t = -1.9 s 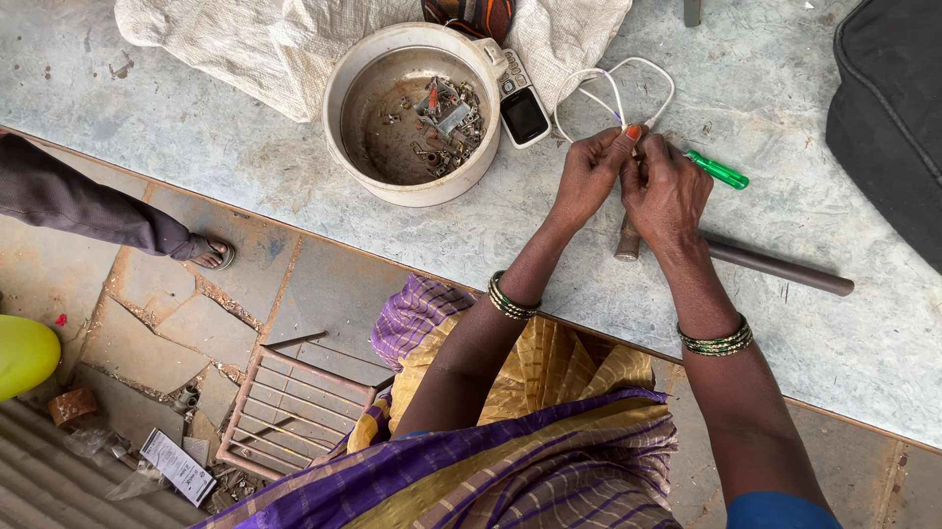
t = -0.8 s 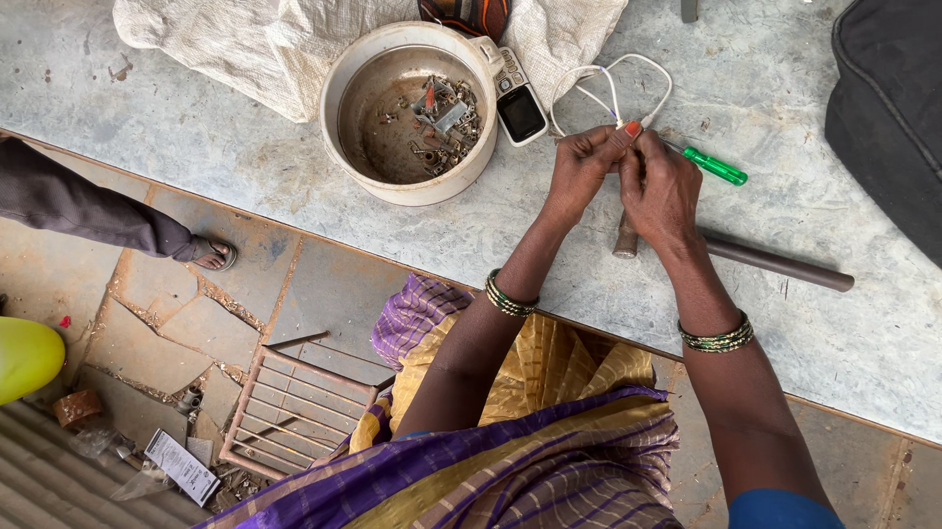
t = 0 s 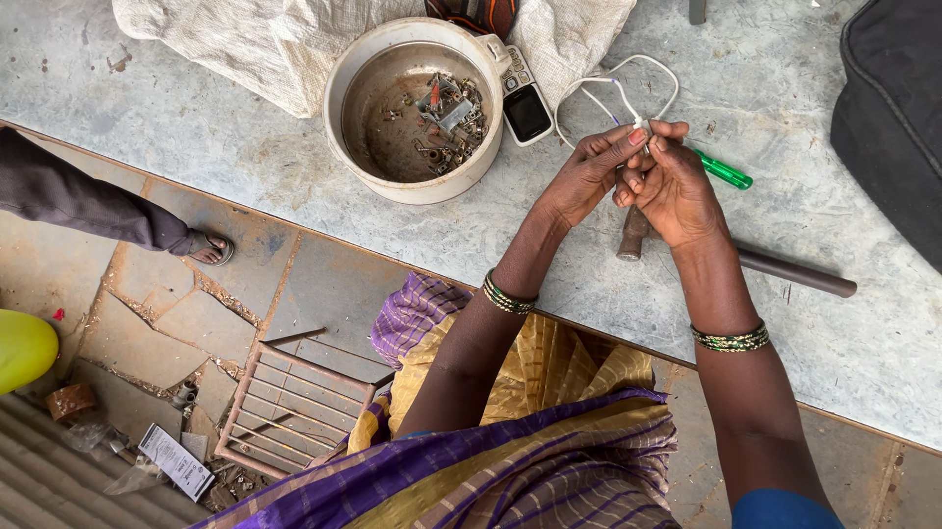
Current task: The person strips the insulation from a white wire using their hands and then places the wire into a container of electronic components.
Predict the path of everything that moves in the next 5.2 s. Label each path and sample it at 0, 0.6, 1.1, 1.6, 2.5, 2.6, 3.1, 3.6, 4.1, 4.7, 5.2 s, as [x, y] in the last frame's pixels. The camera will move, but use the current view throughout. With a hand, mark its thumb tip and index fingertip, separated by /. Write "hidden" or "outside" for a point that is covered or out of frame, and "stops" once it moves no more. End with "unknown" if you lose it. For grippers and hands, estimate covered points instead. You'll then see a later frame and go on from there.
left hand: [632, 136]/[661, 136] [633, 128]/[665, 128] [633, 137]/[656, 132] [635, 137]/[656, 136] [624, 132]/[644, 129] [621, 128]/[644, 130] [632, 129]/[665, 128] [616, 119]/[645, 125] [614, 116]/[644, 125] [621, 126]/[637, 120] [633, 135]/[637, 127]
right hand: [663, 139]/[648, 132] [642, 142]/[628, 156] [631, 147]/[619, 162] [633, 151]/[621, 165] [635, 142]/[623, 154] [647, 137]/[625, 150] [662, 134]/[642, 141] [656, 130]/[638, 149] [659, 130]/[658, 117] [630, 161]/[636, 160] [844, 350]/[840, 350]

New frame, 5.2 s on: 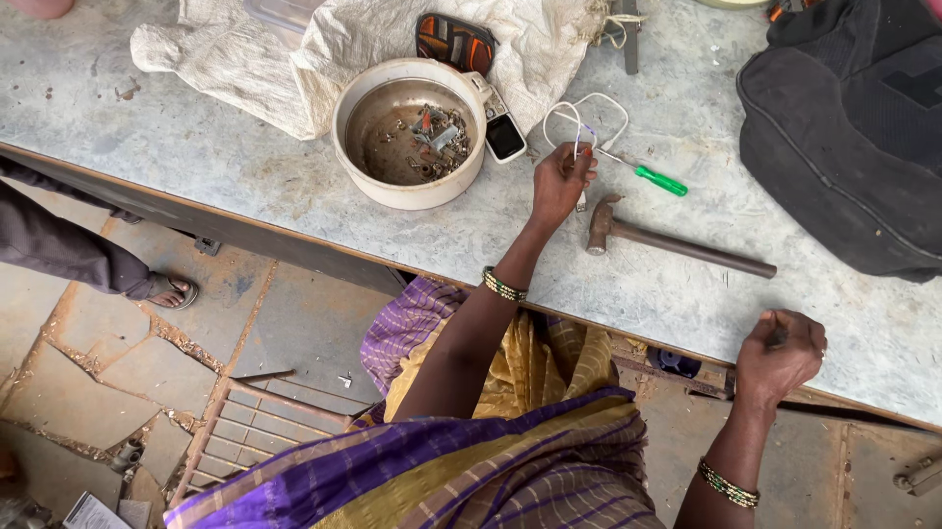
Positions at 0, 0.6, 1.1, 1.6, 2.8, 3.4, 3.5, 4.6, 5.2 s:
white cable: [584, 121] [584, 120] [591, 128] [578, 127] [610, 114] [605, 100] [603, 106] stops
small metal blade: [776, 336] [779, 349] [764, 353] hidden hidden hidden hidden hidden hidden
left hand: [586, 152]/[589, 148] [581, 157]/[567, 125] [588, 155]/[594, 149] [583, 128]/[601, 132] [615, 154]/[620, 143] [606, 138]/[612, 127] stops
right hand: [771, 323]/[768, 323] [775, 337]/[775, 334] [759, 333]/[761, 338] [619, 188]/[618, 181] [548, 233]/[542, 205] [550, 229]/[537, 225] [555, 216]/[544, 218] [530, 235]/[517, 242] [550, 258]/[533, 202]

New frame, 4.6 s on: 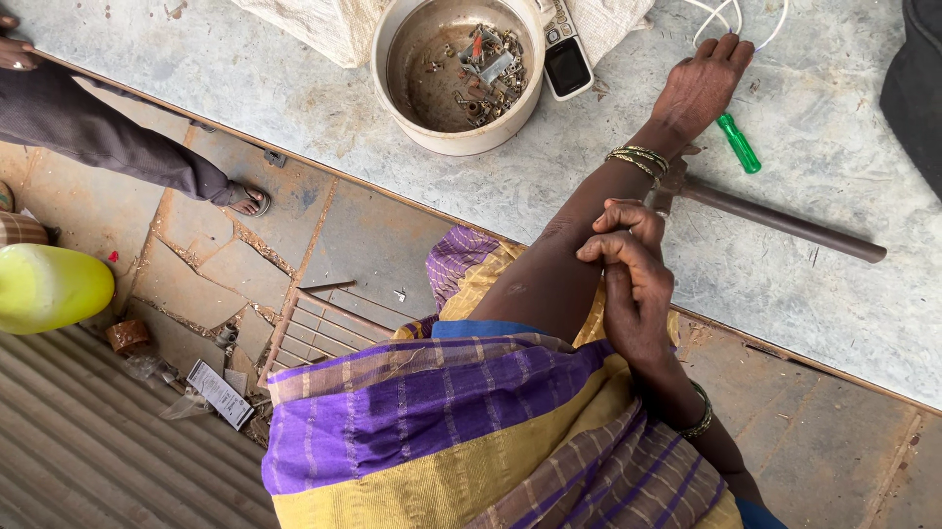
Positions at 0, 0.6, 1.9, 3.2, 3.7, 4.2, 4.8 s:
white cable: [736, 18] [738, 20] [734, 14] hidden hidden hidden outside
left hand: [732, 65]/[740, 50] [732, 65]/[740, 49] [722, 63]/[736, 41] [727, 63]/[747, 36] [729, 68]/[736, 58] [728, 68]/[741, 55] [747, 42]/[737, 39]
right hand: [610, 247]/[592, 256] [631, 262]/[619, 199] [711, 284]/[699, 286] [603, 220]/[592, 195] [563, 293]/[532, 233] [561, 325]/[508, 267] [683, 197]/[678, 173]

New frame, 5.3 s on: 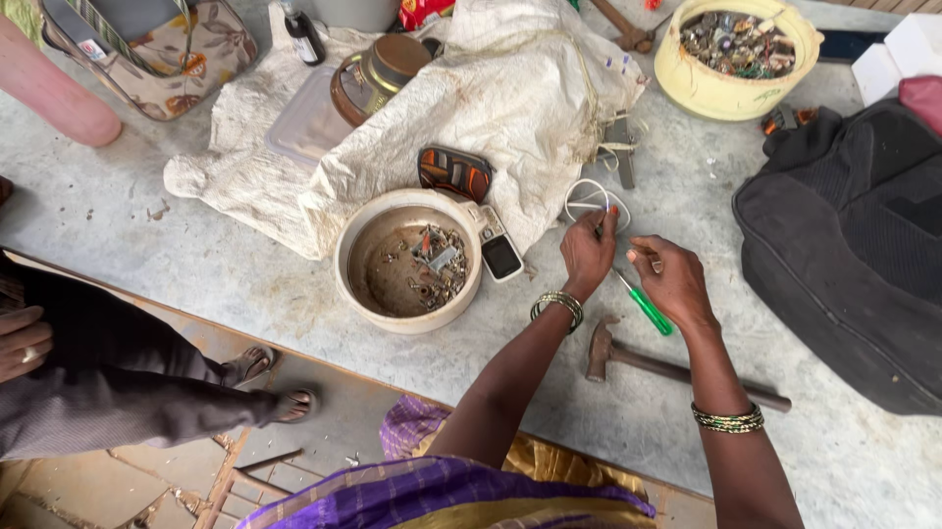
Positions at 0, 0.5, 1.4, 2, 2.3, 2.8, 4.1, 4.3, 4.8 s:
white cable: [595, 203] [599, 188] stops
left hand: [614, 211]/[610, 220] [615, 196]/[627, 205] [617, 191]/[634, 204] [646, 213]/[644, 223] [642, 210]/[644, 227] [648, 217]/[650, 224] [645, 218]/[651, 216] [647, 220]/[651, 222] [651, 215]/[650, 229]
right hand: [629, 253]/[632, 237] [634, 226]/[641, 224] [641, 231]/[645, 224] [644, 230]/[655, 214] [648, 219]/[654, 221] [659, 217]/[659, 204] [652, 226]/[654, 219] stops

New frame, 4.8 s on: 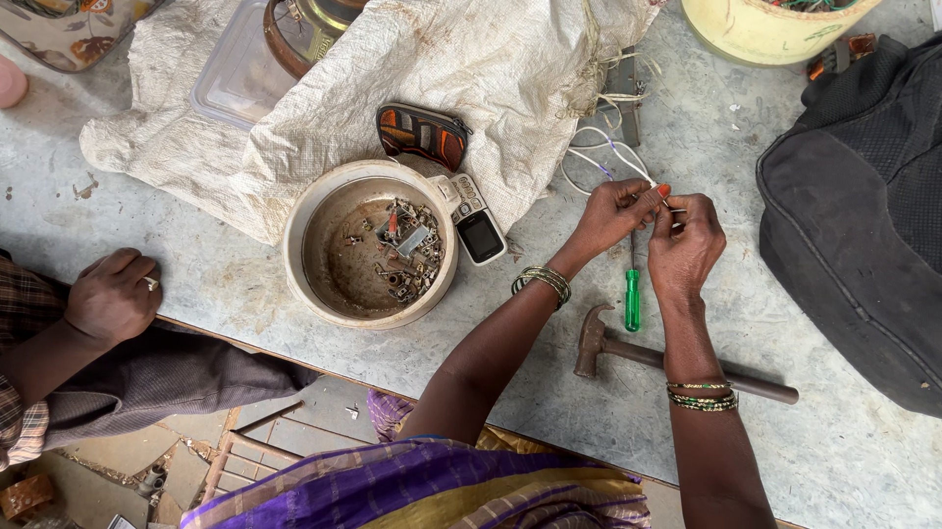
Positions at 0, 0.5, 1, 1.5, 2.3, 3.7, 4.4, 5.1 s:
small metal blade: [676, 210] [672, 215] [671, 223] [670, 232] [672, 231] hidden hidden hidden

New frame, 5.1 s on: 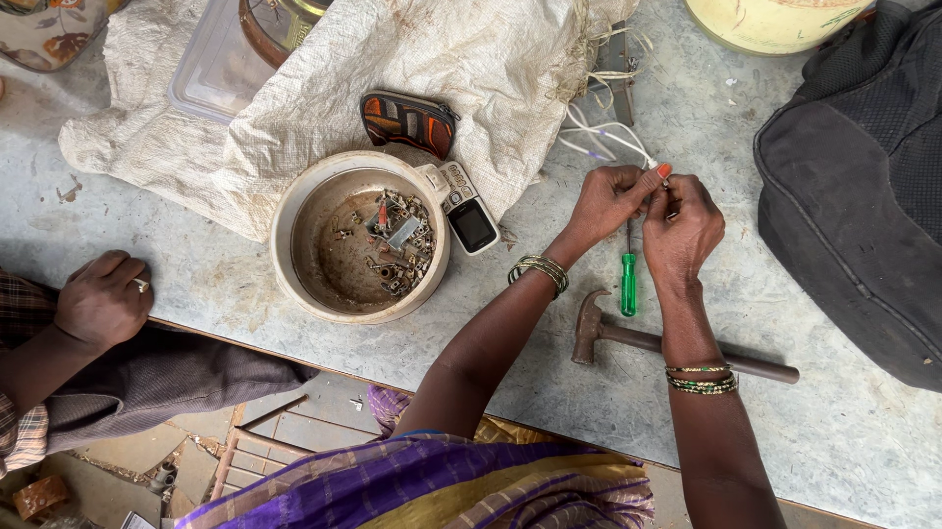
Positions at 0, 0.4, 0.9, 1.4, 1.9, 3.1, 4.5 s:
left hand: [663, 174]/[654, 200] [664, 175]/[650, 204] [654, 165]/[662, 168] [659, 170]/[652, 195] [654, 165]/[654, 189] [645, 158]/[663, 164] [655, 165]/[656, 190]

